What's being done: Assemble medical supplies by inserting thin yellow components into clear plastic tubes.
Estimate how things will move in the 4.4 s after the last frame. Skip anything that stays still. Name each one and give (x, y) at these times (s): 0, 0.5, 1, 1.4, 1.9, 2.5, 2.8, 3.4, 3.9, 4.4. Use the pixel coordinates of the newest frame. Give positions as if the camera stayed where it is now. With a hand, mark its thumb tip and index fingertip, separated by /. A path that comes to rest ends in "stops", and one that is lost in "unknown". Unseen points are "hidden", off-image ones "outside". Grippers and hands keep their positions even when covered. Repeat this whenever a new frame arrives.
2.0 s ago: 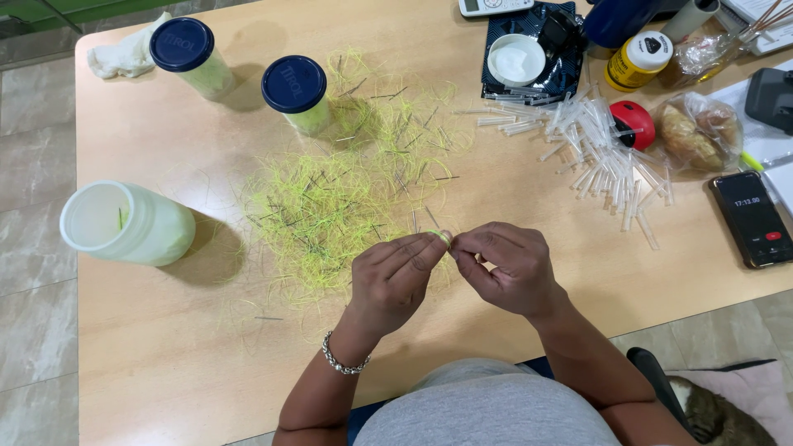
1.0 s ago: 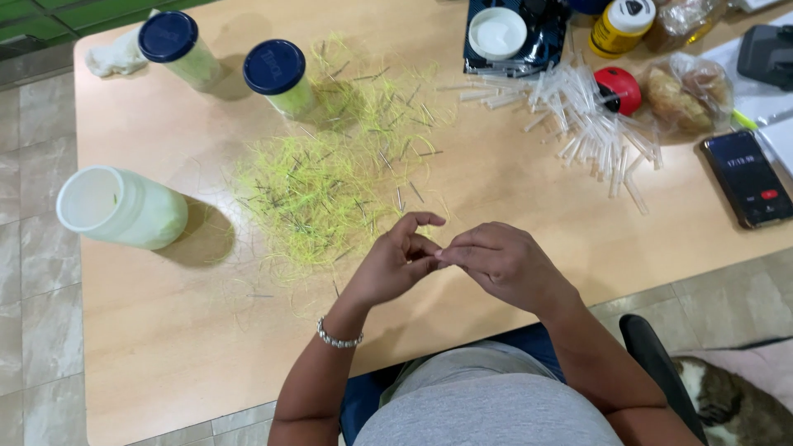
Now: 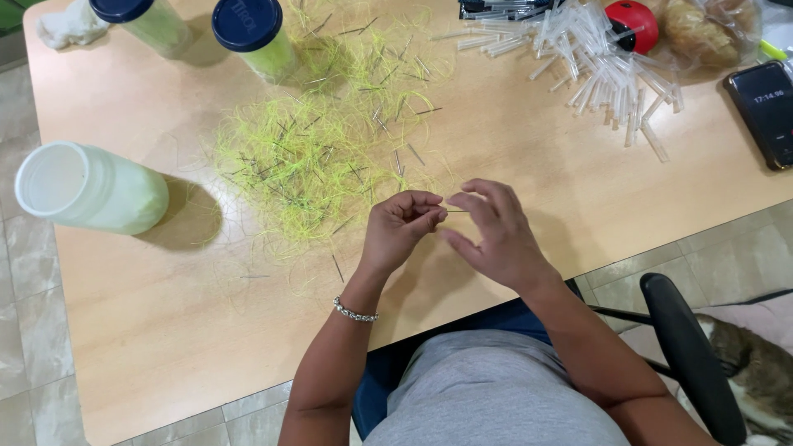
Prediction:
yellow thread with metal needle: (451, 211) (440, 218) (443, 223) (440, 217) (545, 145) (569, 135) (571, 131) (566, 132) (516, 172) (458, 228)
clear plastic tube: (543, 68) (543, 68) (543, 68) (543, 68) (543, 68) (546, 86) (543, 95) (524, 131) (497, 181) (454, 225)
left hand: (444, 214)/(438, 199) (442, 222)/(433, 205) (442, 228)/(431, 218) (440, 222)/(427, 214) (505, 154)/(494, 147) (509, 124)/(513, 126) (507, 136)/(505, 142) (517, 144)/(512, 138) (469, 197)/(476, 195) (445, 234)/(453, 230)
right hand: (442, 231)/(452, 200) (440, 225)/(444, 224) (449, 219)/(453, 223) (443, 214)/(451, 218) (549, 145)/(543, 146) (568, 136)/(565, 134) (570, 133)/(567, 131) (567, 135)/(563, 134) (517, 171)/(517, 169) (471, 221)/(466, 228)

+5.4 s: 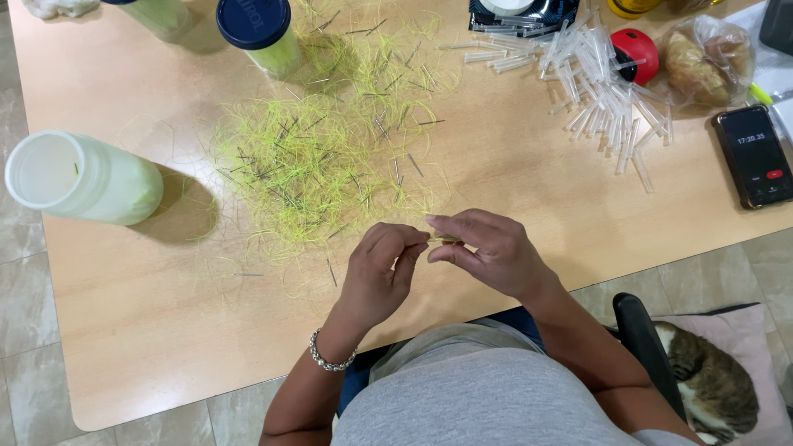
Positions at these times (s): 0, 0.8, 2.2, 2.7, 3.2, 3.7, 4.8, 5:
yellow thread with metal needle: (441, 240) (430, 237) (425, 237) (400, 240) hidden hidden hidden hidden
clear plastic tube: (432, 239) (424, 238) (421, 240) (395, 243) hidden hidden hidden hidden
yellow thread with metal needle: hidden hidden hidden hidden hidden hidden (413, 175) (398, 201)
left hand: (423, 243)/(426, 242) (416, 243)/(418, 239) (414, 249)/(419, 238) (395, 245)/(395, 233) (23, 172)/(17, 152) (329, 184)/(323, 164) (373, 213)/(345, 169) (402, 203)/(400, 194)
right hand: (430, 250)/(427, 222) (440, 244)/(438, 225) (431, 236)/(435, 234) (407, 236)/(407, 238) (447, 224)/(442, 219) (339, 156)/(358, 134) (430, 169)/(429, 155) (400, 200)/(396, 188)

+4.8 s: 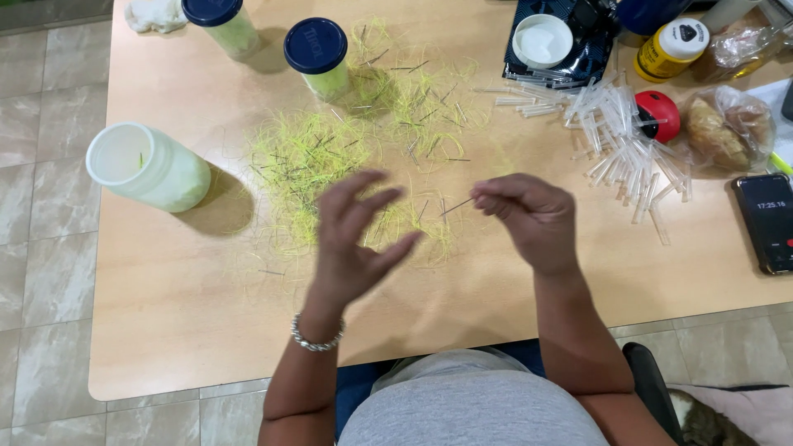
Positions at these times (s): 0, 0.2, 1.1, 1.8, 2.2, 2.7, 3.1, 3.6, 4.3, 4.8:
yellow thread with metal needle: (460, 206) (442, 228) hidden hidden (495, 218) (450, 246) (454, 254) (439, 250) (425, 216) (390, 235)
left hand: (419, 235)/(401, 192) (443, 231)/(444, 222) (312, 225)/(314, 227) (208, 249)/(205, 245) (339, 235)/(339, 223) (442, 256)/(446, 248) (452, 265)/(460, 255) (436, 246)/(435, 217) (411, 227)/(428, 212) (392, 228)/(385, 202)
right hand: (476, 202)/(477, 190) (445, 227)/(444, 215) (783, 198)/(787, 189) unknown

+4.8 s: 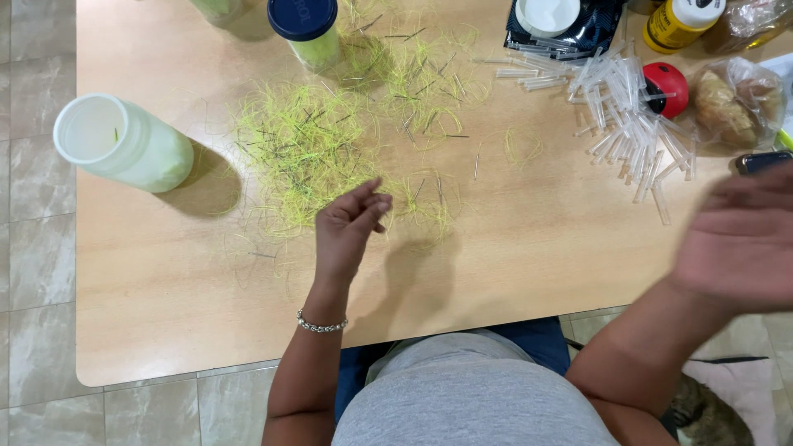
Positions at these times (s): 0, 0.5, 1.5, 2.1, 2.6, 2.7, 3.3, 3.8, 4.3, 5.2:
yellow thread with metal needle: (382, 213) (431, 228) (418, 216) (423, 205) (367, 194) (382, 207) (432, 261) (435, 245) (434, 201) (436, 156)
left hand: (384, 206)/(376, 178) (433, 237)/(430, 208) (412, 219)/(401, 183) (416, 218)/(432, 205) (373, 204)/(364, 182) (385, 213)/(379, 189) (435, 275)/(442, 249) (435, 264)/(442, 230) (437, 205)/(428, 174) (440, 169)/(439, 149)

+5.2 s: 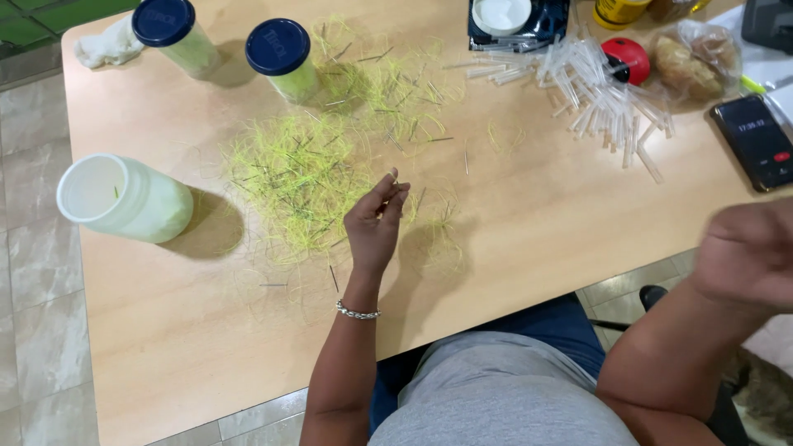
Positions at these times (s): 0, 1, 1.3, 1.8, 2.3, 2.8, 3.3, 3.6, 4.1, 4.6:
yellow thread with metal needle: (396, 185) (445, 213) (436, 200) (446, 199) (440, 194) (453, 223) (465, 237) (460, 222) (450, 214) (466, 217)
left hand: (403, 196)/(397, 178) (436, 219)/(433, 188) (431, 203)/(422, 174) (449, 214)/(442, 185) (439, 207)/(437, 187) (455, 234)/(458, 208) (461, 252)/(471, 229) (458, 239)/(465, 211) (451, 225)/(446, 199) (461, 228)/(470, 213)

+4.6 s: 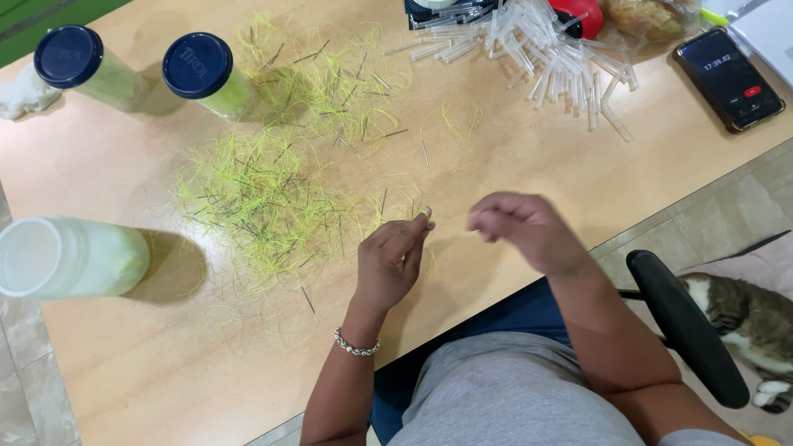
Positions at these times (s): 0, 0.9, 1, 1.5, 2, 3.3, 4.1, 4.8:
yellow thread with metal needle: (426, 218) (435, 247) (434, 243) (414, 221) (428, 217) (431, 255) (442, 236) (445, 235)
left hand: (425, 229)/(430, 213) (433, 257)/(442, 234) (430, 256)/(439, 232) (417, 231)/(411, 200) (427, 228)/(430, 211) (436, 262)/(419, 201) (444, 240)/(439, 234) (446, 239)/(444, 233)
right hand: (483, 216)/(473, 225) (440, 220)/(439, 222) (440, 219)/(438, 223) (427, 231)/(424, 227) (435, 231)/(436, 222) (435, 261)/(439, 256) (448, 227)/(447, 232) (452, 233)/(450, 235)

